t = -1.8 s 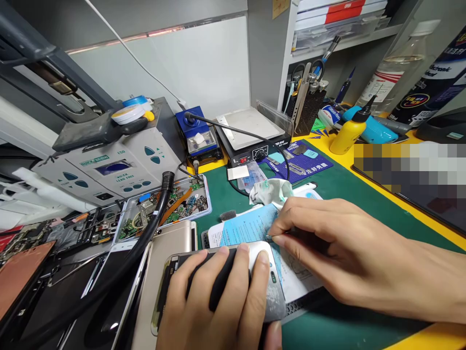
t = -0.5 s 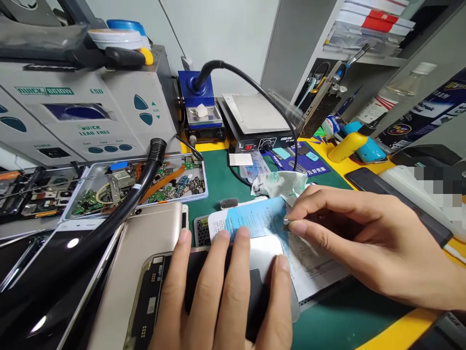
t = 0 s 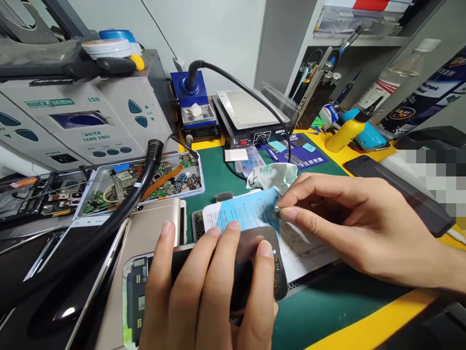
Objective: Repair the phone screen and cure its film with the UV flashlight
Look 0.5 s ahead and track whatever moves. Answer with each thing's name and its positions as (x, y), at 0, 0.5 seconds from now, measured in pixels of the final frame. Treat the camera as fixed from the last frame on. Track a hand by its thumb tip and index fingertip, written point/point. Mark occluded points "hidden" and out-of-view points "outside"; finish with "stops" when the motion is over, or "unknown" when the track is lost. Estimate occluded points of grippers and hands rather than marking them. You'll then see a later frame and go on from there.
left hand: (253, 281)/(263, 247) (258, 291)/(263, 251)

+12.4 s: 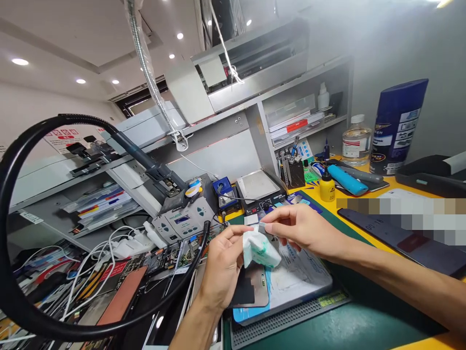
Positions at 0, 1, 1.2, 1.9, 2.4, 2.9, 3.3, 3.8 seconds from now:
black phone screen panel: (244, 288) (244, 288) (244, 288) (213, 301) (217, 297) (236, 285) (242, 298) (243, 313)
small metal razor blade: (262, 227) (264, 226) (264, 222) (265, 219) (280, 216) hidden hidden hidden
green-stained white wipe: (259, 250) (249, 247) (248, 245) (247, 239) stops
left hand: (253, 232)/(251, 231) (242, 233)/(242, 224) (241, 233)/(242, 223) (219, 287)/(221, 252) (215, 309)/(227, 273) (234, 298)/(234, 262) (246, 257)/(239, 249) (253, 249)/(251, 264)
right hand: (262, 227)/(259, 228) (264, 228)/(265, 231) (265, 221)/(268, 225) (265, 221)/(268, 225) (283, 219)/(283, 219) (262, 259)/(267, 266) (260, 281)/(284, 290) (268, 289)/(290, 297)

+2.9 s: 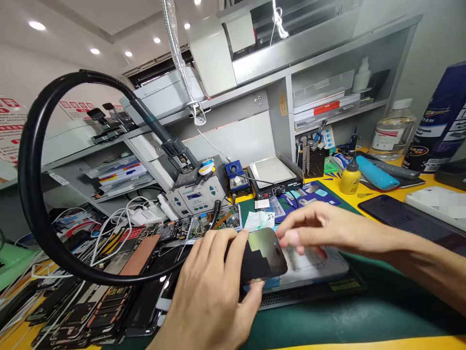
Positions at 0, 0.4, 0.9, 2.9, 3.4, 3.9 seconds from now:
black phone screen panel: (251, 258) (257, 270) (258, 283) (248, 253) (248, 256) (249, 267)
left hand: (248, 270)/(251, 237) (264, 233)/(254, 227) (272, 226)/(267, 241) unknown
right hand: (282, 237)/(282, 246) (278, 257)/(300, 269) (285, 266)/(307, 276) (324, 265)/(284, 248) (317, 259)/(288, 252) (267, 265)/(292, 270)

